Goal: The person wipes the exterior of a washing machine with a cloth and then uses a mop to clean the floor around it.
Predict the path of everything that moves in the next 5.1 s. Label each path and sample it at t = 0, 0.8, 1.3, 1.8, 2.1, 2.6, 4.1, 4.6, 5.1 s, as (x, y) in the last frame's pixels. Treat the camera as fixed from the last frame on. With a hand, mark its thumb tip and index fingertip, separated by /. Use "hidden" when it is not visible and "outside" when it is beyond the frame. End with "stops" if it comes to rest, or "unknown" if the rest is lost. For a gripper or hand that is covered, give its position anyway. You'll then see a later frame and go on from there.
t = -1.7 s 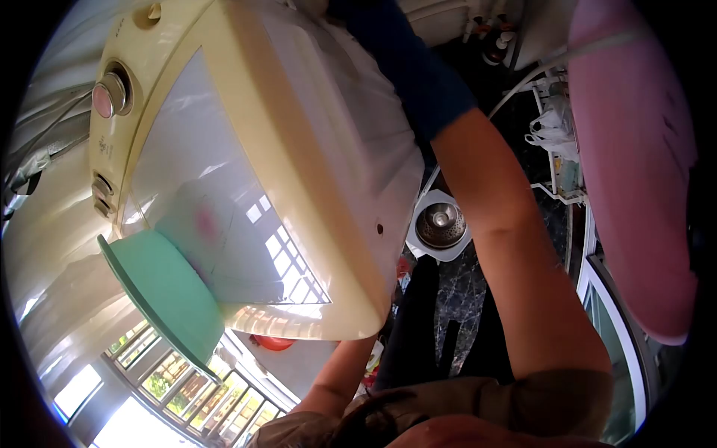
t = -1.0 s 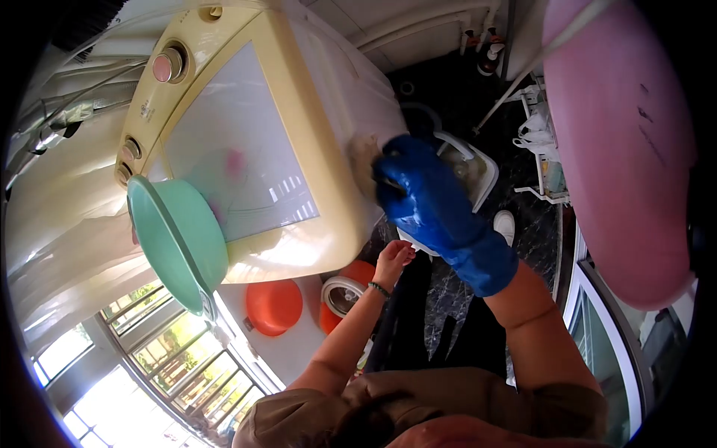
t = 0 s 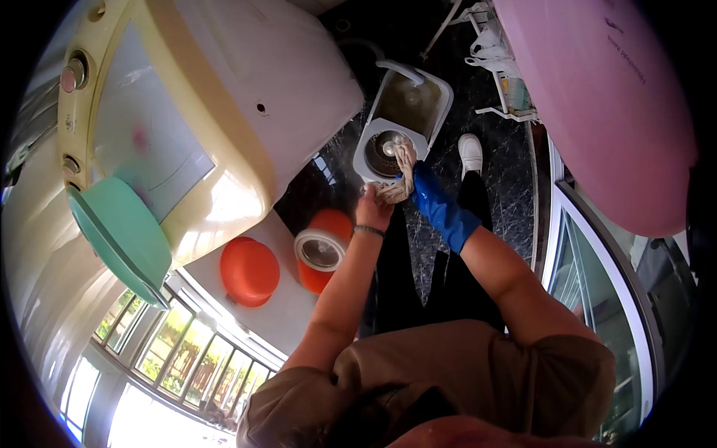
beige cleaning cloth: (401, 179) (370, 227) (201, 177) (215, 204) (223, 217) (234, 234) (199, 173) (187, 177) (167, 174)
grey drain hose: (384, 63) (384, 63) (384, 63) (383, 67) (372, 71) (373, 83) (353, 50) outside outside
left hand: (372, 183)/(380, 179) (362, 268)/(347, 263) (203, 190)/(167, 153) unknown
right hand: (412, 172)/(405, 169) (398, 219)/(381, 190) (420, 113)/(419, 110) (403, 89)/(413, 82) (395, 96)/(394, 89) (402, 108)/(398, 100) (328, 21)/(313, 25) outside outside

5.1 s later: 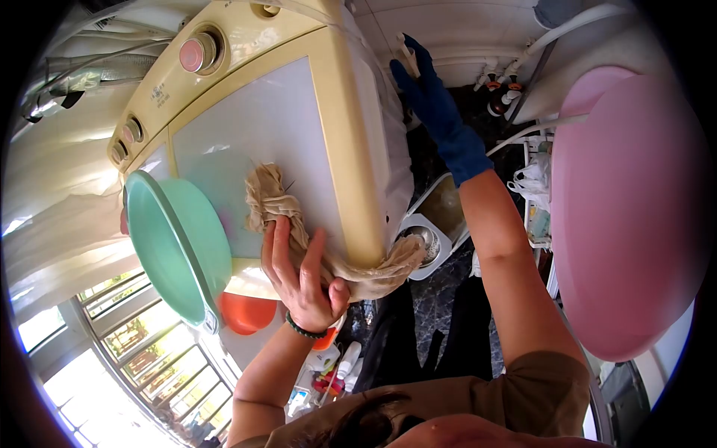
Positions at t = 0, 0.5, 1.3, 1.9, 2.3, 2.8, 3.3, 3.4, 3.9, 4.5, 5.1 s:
beige cleaning cloth: (305, 246) (303, 241) (304, 241) (301, 243) (300, 243) (303, 247) (328, 269) (333, 291) (271, 316) (271, 316) hidden
grey drain hose: (408, 60) (377, 60) (407, 74) (383, 63) (411, 117) (411, 119) (411, 119) (411, 119) hidden hidden hidden
left hand: (338, 273)/(317, 231) (340, 272)/(317, 230) (344, 275)/(319, 231) (345, 275)/(319, 231) (344, 274)/(320, 231) (340, 275)/(319, 229) (322, 277)/(297, 241) (323, 292)/(290, 262) (378, 370)/(355, 374) (397, 444)/(395, 443) (477, 430)/(483, 426)
right hand: (398, 68)/(408, 45) (383, 55)/(375, 58) (393, 81)/(392, 63) (374, 52)/(376, 44) (375, 59)/(372, 51) (404, 80)/(402, 48) (483, 234)/(483, 231) (486, 241)/(481, 239) (497, 281)/(495, 260) (425, 310)/(421, 302) (344, 401)/(345, 390)

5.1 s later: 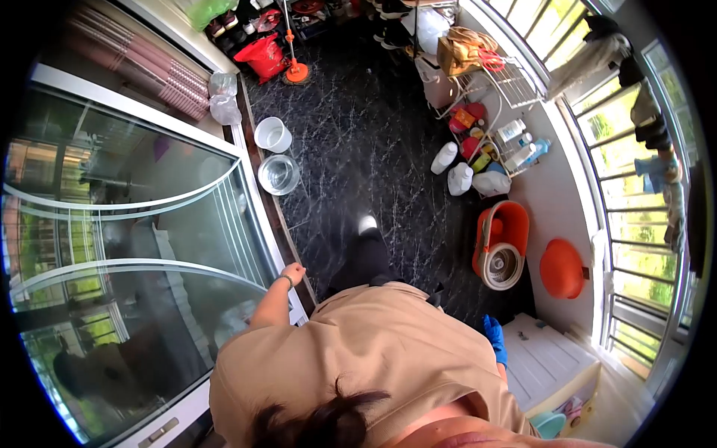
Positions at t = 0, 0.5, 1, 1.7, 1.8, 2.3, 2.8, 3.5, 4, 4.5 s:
orange spin mop: (290, 38) (290, 38) (290, 38) (290, 38) (290, 38) (290, 38) (290, 38) (290, 38) (290, 38) (283, 4)
left hand: (306, 267)/(302, 270) (283, 163)/(282, 166) (313, 199)/(312, 204) (268, 68)/(269, 70) (274, 77)/(276, 80) (314, 133)/(317, 134) (303, 127)/(306, 128) (284, 107)/(287, 109) (259, 114)/(261, 115) (248, 92)/(249, 93)
right hand: (486, 316)/(484, 317) (467, 205)/(468, 209) (366, 38)/(366, 40) (298, 36)/(296, 36) (293, 47)/(291, 48) (281, 92)/(280, 93) (292, 82)/(294, 82) (214, 59)/(212, 59) (234, 52)/(234, 54) outside

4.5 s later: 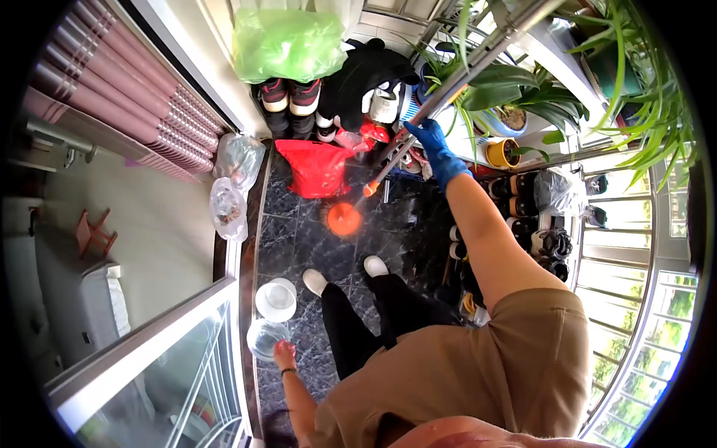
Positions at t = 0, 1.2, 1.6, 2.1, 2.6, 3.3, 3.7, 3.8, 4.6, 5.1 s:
orange spin mop: (406, 143) (384, 217) (339, 304) (313, 335) (278, 286) (316, 354) (356, 334) (369, 318) (366, 346) (379, 339)
left hand: (284, 341)/(284, 339) (342, 352)/(334, 340) (351, 419)/(352, 417) outside (299, 395)/(288, 402) (343, 431)/(337, 429) (368, 423)/(364, 419) (379, 405)/(375, 397) (371, 431)/(370, 416) (405, 414)/(398, 418)
right hand: (413, 129)/(422, 125) (387, 230)/(386, 227) (329, 325)/(330, 321) (315, 350)/(307, 350) (281, 302)/(274, 297) (314, 372)/(311, 370) (357, 361)/(352, 359) (372, 340)/(368, 337) (372, 365)/(366, 360) (378, 367)/(378, 362)

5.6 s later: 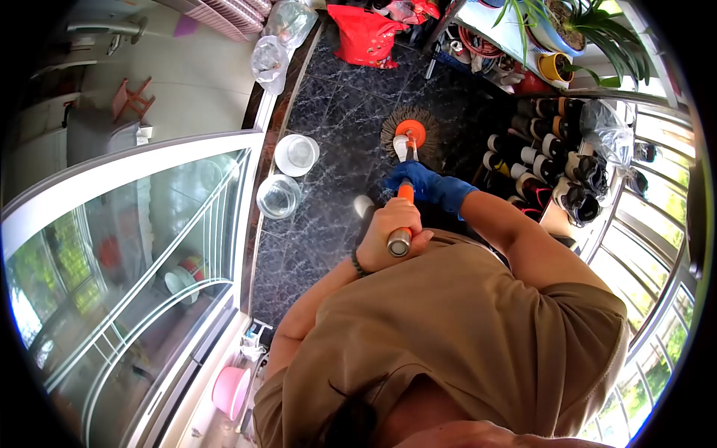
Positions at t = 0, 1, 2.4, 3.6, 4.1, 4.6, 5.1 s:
orange spin mop: (408, 181) (407, 139) (430, 144) (454, 67) (469, 39) (422, 85) (431, 79)
left hand: (429, 235)/(414, 235) (429, 125)/(422, 124) (481, 193)/(468, 176) unknown
right hand: (396, 192)/(394, 187) (426, 135)/(422, 137) (415, 137)/(416, 139) (407, 105)/(409, 108) (435, 110)/(425, 119) (409, 109)/(404, 114) (418, 109)/(408, 114)

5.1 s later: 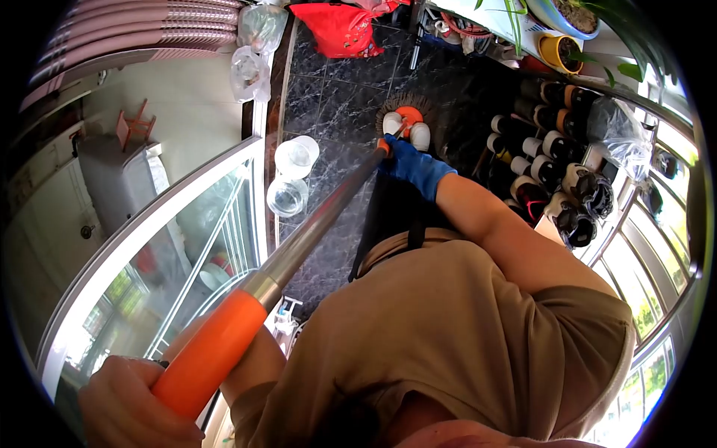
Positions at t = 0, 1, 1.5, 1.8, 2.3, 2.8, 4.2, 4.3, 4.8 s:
orange spin mop: (336, 199) (340, 266) (285, 321) (314, 263) (405, 211) (357, 260) (335, 306) (333, 306) (310, 306)
right hand: (386, 135)/(376, 144) (343, 218)/(337, 197) (312, 265)/(303, 256) (330, 228)/(325, 224) (407, 194)/(405, 191) (356, 249)/(355, 248) (330, 298)/(332, 298) (329, 295)/(332, 295) (310, 291)/(310, 289)

